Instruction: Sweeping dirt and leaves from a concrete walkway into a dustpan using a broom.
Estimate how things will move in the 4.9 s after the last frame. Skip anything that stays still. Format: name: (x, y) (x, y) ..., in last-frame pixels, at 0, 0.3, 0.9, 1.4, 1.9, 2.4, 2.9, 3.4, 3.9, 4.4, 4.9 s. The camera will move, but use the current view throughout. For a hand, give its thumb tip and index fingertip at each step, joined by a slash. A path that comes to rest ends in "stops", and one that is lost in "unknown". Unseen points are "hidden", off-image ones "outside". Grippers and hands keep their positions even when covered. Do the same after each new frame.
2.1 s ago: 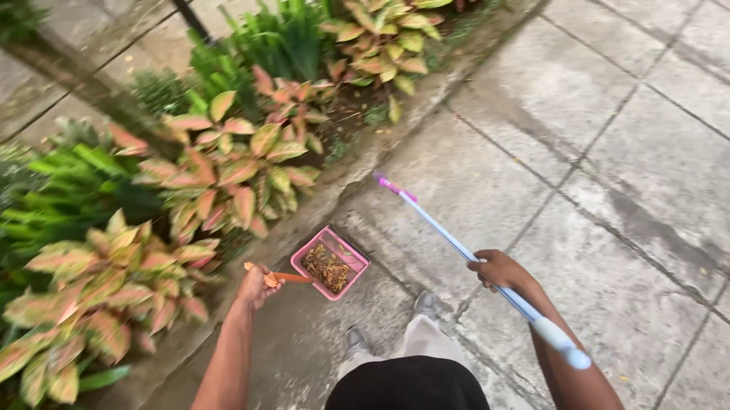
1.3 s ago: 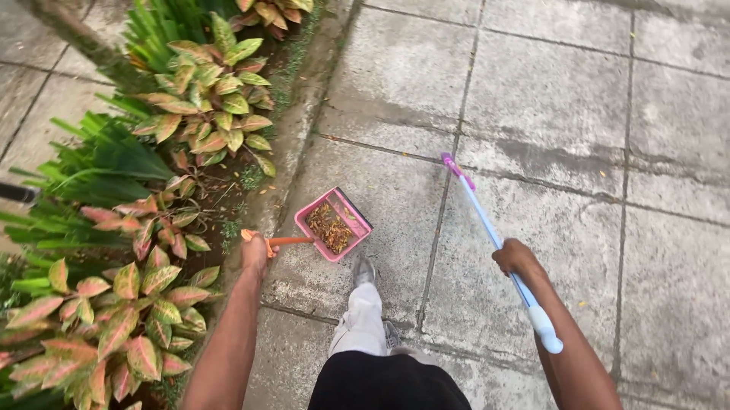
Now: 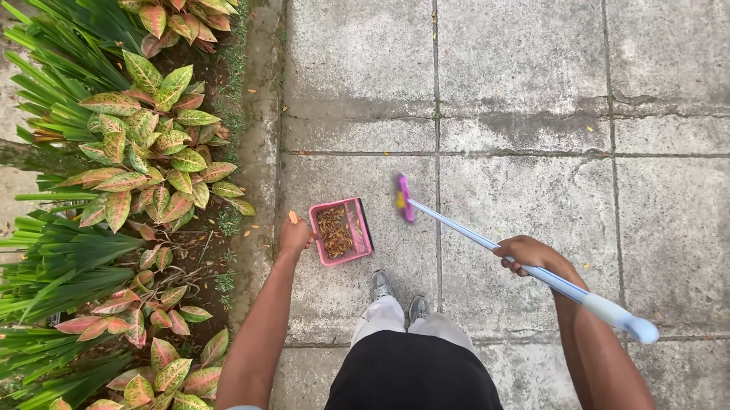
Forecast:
pink dustpan with orange handle: (340, 232) (341, 233) (335, 231) (324, 226) (321, 218) (345, 196) (350, 181) (351, 181) (335, 217) (309, 240) (301, 243)
purple broom with light blue handle: (473, 236) (484, 228) (437, 247) (436, 213) (411, 218) (449, 155) (477, 143) (448, 163) (396, 140) (375, 191) (386, 184)
left hand: (301, 219)/(306, 224) (294, 222)/(296, 223) (303, 222)/(305, 226) (277, 225)/(286, 233) (273, 211)/(288, 223) (329, 197)/(331, 196) (308, 184)/(317, 191) (305, 201)/(310, 205) (295, 274)/(302, 274) (286, 260)/(293, 260) (285, 248)/(287, 246)
right hand: (496, 252)/(495, 260) (506, 263)/(506, 265) (469, 270)/(467, 275) (439, 246)/(446, 244) (440, 239)/(442, 239) (456, 184)/(461, 183) (496, 167)/(501, 171) (486, 169)/(479, 168) (415, 164)/(419, 160) (411, 191)/(411, 187) (402, 203)/(411, 206)

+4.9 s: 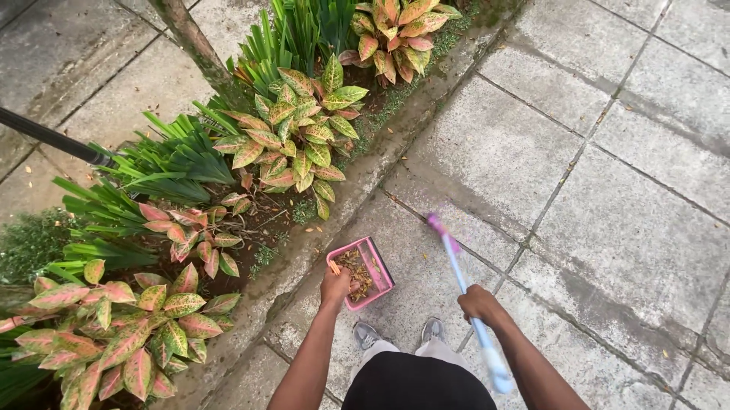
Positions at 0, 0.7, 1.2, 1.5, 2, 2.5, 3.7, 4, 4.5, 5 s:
pink dustpan with orange handle: (359, 273) (386, 235) (396, 227) (395, 225) (392, 229) (373, 258) (358, 281) (354, 293) (353, 300) (335, 291)
purple broom with light blue handle: (459, 273) (484, 175) (478, 195) (490, 162) (474, 213) (470, 180) (433, 225) (463, 238) (443, 279) (405, 221)
left hand: (346, 269)/(347, 268) (372, 238)/(376, 240) (379, 242)/(384, 243) (364, 242)/(368, 245) (360, 253)/(363, 256) (332, 290)/(331, 292) (328, 292)/(326, 295) (313, 306)/(314, 310) (326, 306)/(325, 306) (266, 326)/(278, 329)
right hand: (463, 298)/(468, 306) (487, 196)/(492, 201) (518, 206)/(511, 195) (515, 185)/(516, 186) (516, 221)/(509, 222) (481, 207)/(484, 204) (449, 222)/(460, 225) (494, 244)/(497, 248) (457, 275)/(462, 285) (435, 238)/(438, 240)

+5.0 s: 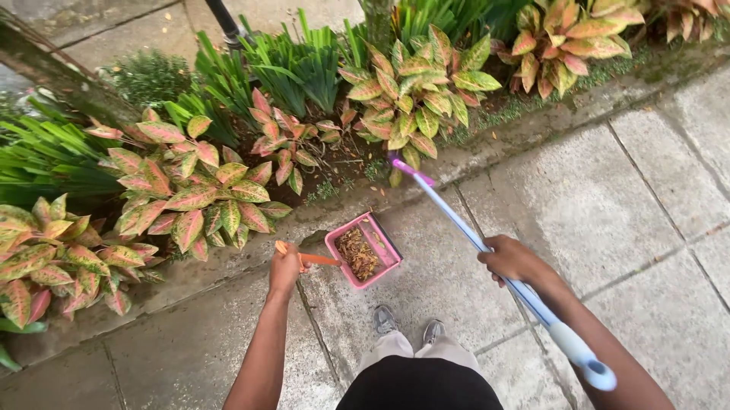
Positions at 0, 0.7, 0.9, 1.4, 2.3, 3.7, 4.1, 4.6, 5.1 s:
pink dustpan with orange handle: (362, 251) (331, 224) (332, 225) (331, 223) (339, 240) (371, 268) (364, 278) (325, 276) (310, 277)
purple broom with light blue handle: (462, 225) (422, 216) (426, 202) (412, 212) (434, 205) (464, 229) (517, 219) (429, 268) (456, 249)
left hand: (292, 244)/(299, 252) (290, 206)/(295, 211) (292, 205)/(298, 211) (293, 203)/(296, 207) (296, 238)/(301, 240) (325, 290)/(325, 292) (300, 284)/(306, 287) (277, 272)/(276, 275) (267, 271)/(266, 273)
right hand: (481, 256)/(481, 260) (447, 235)/(441, 227) (439, 225)/(442, 223) (444, 230)/(439, 223) (447, 228)/(447, 223) (491, 246)/(484, 239) (539, 237)/(543, 241) (452, 286)/(456, 288) (448, 270)/(458, 270)

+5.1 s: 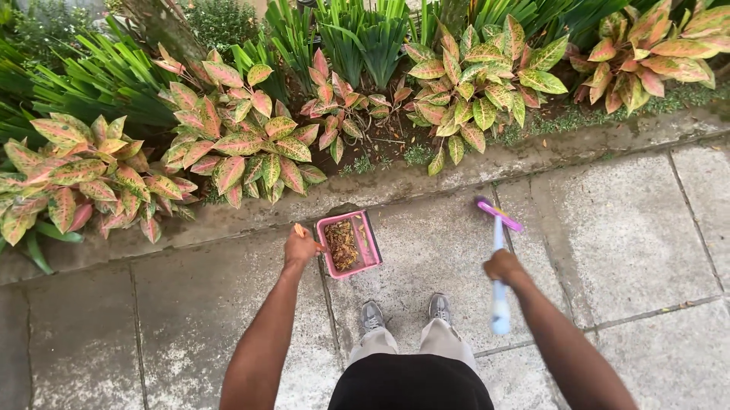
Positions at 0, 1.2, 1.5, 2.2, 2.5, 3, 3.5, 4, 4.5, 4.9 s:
pink dustpan with orange handle: (348, 244) (345, 249) (304, 256) (261, 261) (254, 260) (237, 274) (208, 286) (246, 276) (394, 240) (496, 229)
purple broom with light blue handle: (498, 245) (421, 271) (443, 252) (298, 291) (344, 289) (342, 281) (271, 302) (357, 280) (520, 286) (527, 323)
left hand: (308, 228)/(306, 231) (285, 244)/(285, 245) (219, 254)/(221, 257) (211, 243)/(213, 247) (194, 247)/(195, 249) (139, 276)/(143, 273) (150, 270)/(153, 273) (197, 244)/(204, 250) (339, 198)/(340, 200) (425, 179)/(425, 177)
right hand: (487, 264)/(496, 266) (445, 294)/(445, 295) (463, 274)/(466, 277) (315, 316)/(323, 312) (355, 320)/(363, 317) (342, 305)/(350, 308) (284, 324)/(291, 327) (380, 308)/(381, 300) (512, 309)/(506, 316) (513, 330)/(513, 332)

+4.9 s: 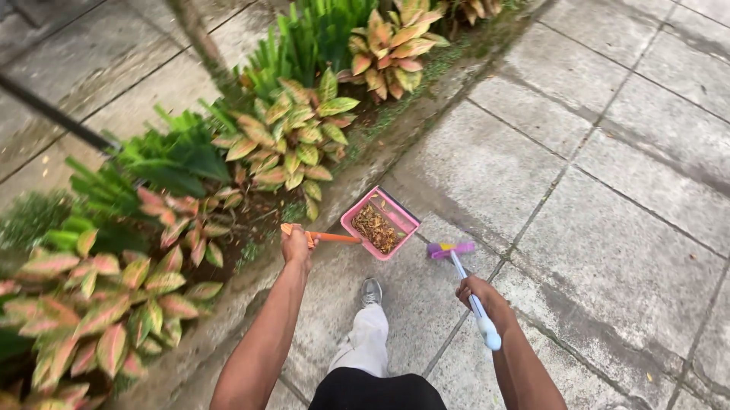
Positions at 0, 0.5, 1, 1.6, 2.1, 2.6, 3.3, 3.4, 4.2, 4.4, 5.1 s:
pink dustpan with orange handle: (379, 224) (379, 173) (372, 139) (372, 122) (373, 127) (376, 131) (373, 128) (374, 129) (377, 131) (392, 128) (425, 159)
purple broom with light blue handle: (462, 273) (476, 189) (474, 117) (448, 100) (465, 80) (470, 76) (448, 103) (448, 104) (475, 121) (517, 115) (498, 111)
left hand: (299, 226)/(300, 225) (328, 165)/(327, 164) (335, 131)/(334, 131) (338, 125)/(341, 127) (343, 121)/(348, 129) (348, 128)/(352, 135) (346, 120)/(350, 128) (348, 121)/(348, 128) (359, 133)/(366, 141) (373, 128)/(378, 132) (398, 159)/(398, 163)
right hand: (458, 286)/(458, 288) (475, 204)/(473, 216) (479, 138)/(479, 142) (457, 120)/(463, 122) (484, 93)/(487, 97) (493, 73)/(493, 79) (473, 103)/(473, 107) (476, 104)/(475, 110) (501, 133)/(501, 136) (532, 127)/(535, 133) (502, 117)/(500, 121)

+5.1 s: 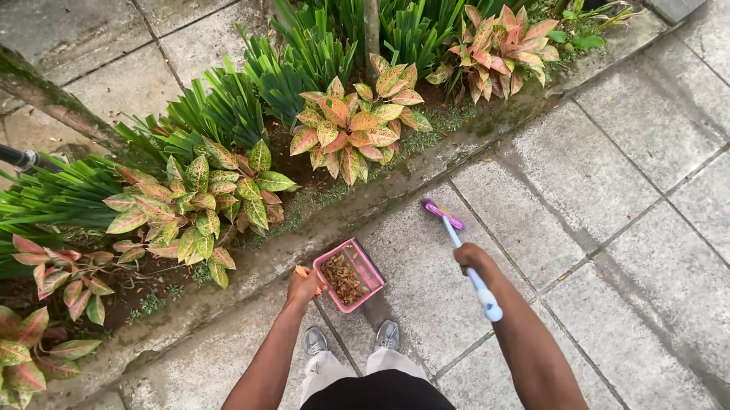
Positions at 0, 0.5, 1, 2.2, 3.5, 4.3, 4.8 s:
pink dustpan with orange handle: (348, 276) (352, 266) (347, 268) (343, 276) (448, 311) (447, 297) (434, 296)
purple broom with light blue handle: (456, 240) (420, 274) (455, 264) (393, 312) (505, 408) outside (481, 404)
left hand: (315, 268)/(314, 272) (317, 264)/(318, 268) (327, 273)/(318, 270) (328, 264)/(331, 268) (436, 273)/(432, 269) (442, 256)/(443, 254) (444, 256)/(441, 257)
right hand: (457, 251)/(455, 253) (446, 297)/(450, 296) (456, 287)/(460, 294) (408, 351)/(411, 348) outside outside outside

